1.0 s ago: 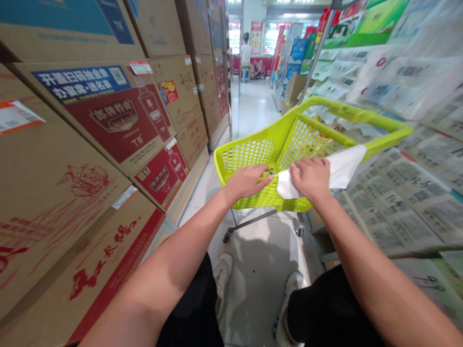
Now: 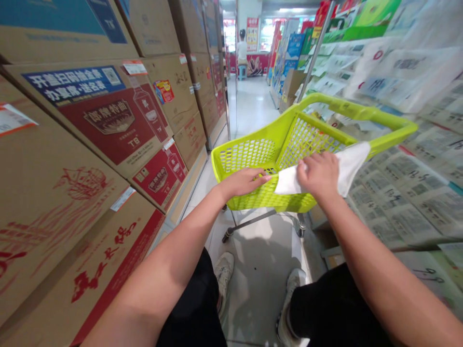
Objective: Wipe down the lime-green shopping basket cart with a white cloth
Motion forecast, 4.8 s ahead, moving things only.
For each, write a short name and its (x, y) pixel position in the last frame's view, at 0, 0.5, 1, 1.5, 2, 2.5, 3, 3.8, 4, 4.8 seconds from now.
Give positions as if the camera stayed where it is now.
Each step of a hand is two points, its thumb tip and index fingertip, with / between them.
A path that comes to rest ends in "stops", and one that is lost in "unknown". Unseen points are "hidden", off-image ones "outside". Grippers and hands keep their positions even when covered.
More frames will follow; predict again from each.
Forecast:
white cloth: (326, 172) (294, 180) (295, 181) (311, 176) (317, 175) (319, 176) (311, 175) (316, 168) (283, 183) (297, 181)
left hand: (271, 178)/(268, 181) (273, 181)/(270, 174) (276, 183)/(276, 173) (274, 184)/(273, 177) (230, 167)/(226, 159) (234, 171)/(230, 167) (234, 167)/(232, 167) unknown
right hand: (299, 165)/(300, 169) (266, 186)/(265, 178) (266, 188)/(267, 176) (285, 174)/(285, 173) (286, 175)/(285, 175) (290, 168)/(292, 173) (288, 168)/(291, 173) (289, 168)/(291, 172) (257, 193)/(255, 176) (270, 190)/(267, 176)

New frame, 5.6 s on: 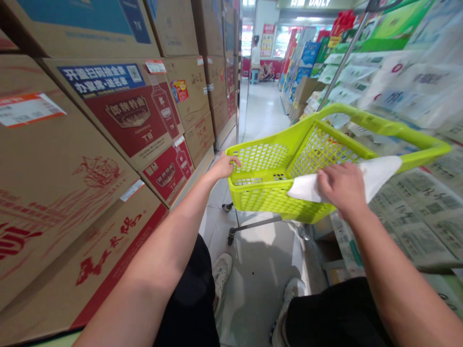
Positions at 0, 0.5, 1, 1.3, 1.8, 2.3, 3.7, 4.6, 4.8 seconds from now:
white cloth: (347, 180) (310, 187) (321, 186) (371, 174) (360, 177) (362, 176) (385, 173) (336, 186) (382, 172)
right hand: (318, 175)/(317, 178) (288, 189)/(287, 181) (292, 188)/(292, 178) (341, 170)/(340, 169) (331, 173)/(332, 174) (334, 174)/(333, 172) (359, 169)/(359, 168) (311, 183)/(312, 176) (352, 171)/(354, 164)

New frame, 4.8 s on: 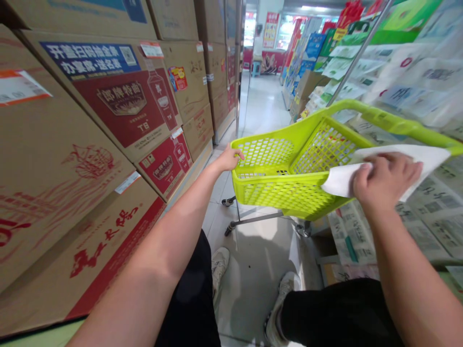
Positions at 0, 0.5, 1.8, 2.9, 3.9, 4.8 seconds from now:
lime-green shopping cart: (315, 162) (313, 160) (298, 162) (281, 150) (284, 148) (285, 147)
white cloth: (387, 170) (362, 177) (337, 181) (300, 174) (298, 180) (281, 189)
left hand: (238, 161)/(243, 161) (236, 160)/(243, 159) (232, 177)/(228, 166) (256, 191)/(250, 187) (275, 178)/(276, 181) (248, 158)/(250, 143)
right hand: (356, 168)/(359, 160) (337, 173)/(341, 163) (301, 180)/(308, 182) (292, 185)/(290, 177) (273, 187)/(276, 178) (269, 189)/(269, 174)

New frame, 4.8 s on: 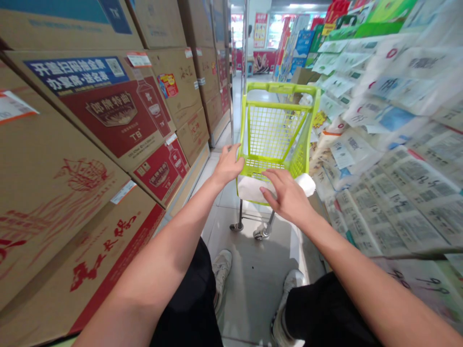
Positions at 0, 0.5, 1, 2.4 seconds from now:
white cloth: (273, 189) (277, 187) (272, 188) (264, 191)
left hand: (240, 160)/(242, 145) (252, 172)/(249, 152) (244, 172)/(242, 152) (244, 169)/(246, 152)
right hand: (261, 190)/(261, 174) (257, 189)/(269, 187) (264, 189)/(276, 189) (258, 190)/(268, 190)

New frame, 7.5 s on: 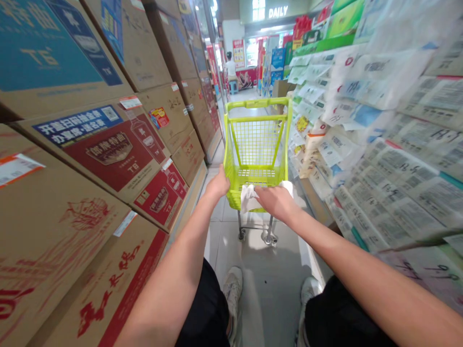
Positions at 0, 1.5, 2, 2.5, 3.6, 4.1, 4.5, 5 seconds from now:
lime-green shopping cart: (258, 159) hidden (261, 163) (269, 162) (261, 161) (261, 163) stops
white cloth: (259, 197) (255, 209) (259, 207) (260, 211) (258, 204) (273, 187) (274, 181) (276, 173)
right hand: (255, 198)/(259, 195) (244, 208)/(251, 207) (250, 207)/(255, 205) (249, 209)/(255, 206) (255, 205)/(261, 204) (281, 177)/(283, 188) unknown

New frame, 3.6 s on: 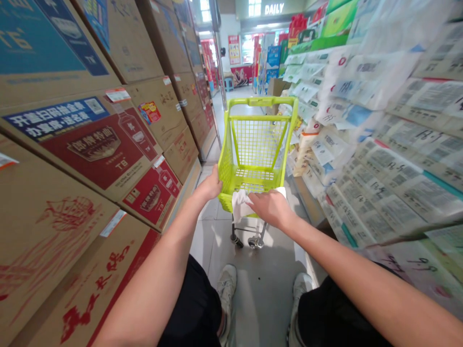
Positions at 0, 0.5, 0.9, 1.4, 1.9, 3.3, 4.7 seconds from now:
white cloth: (252, 202) (266, 185) (268, 179) (270, 170) (281, 184) (279, 180) (283, 182)
right hand: (249, 203)/(255, 202) (275, 175)/(276, 187) unknown

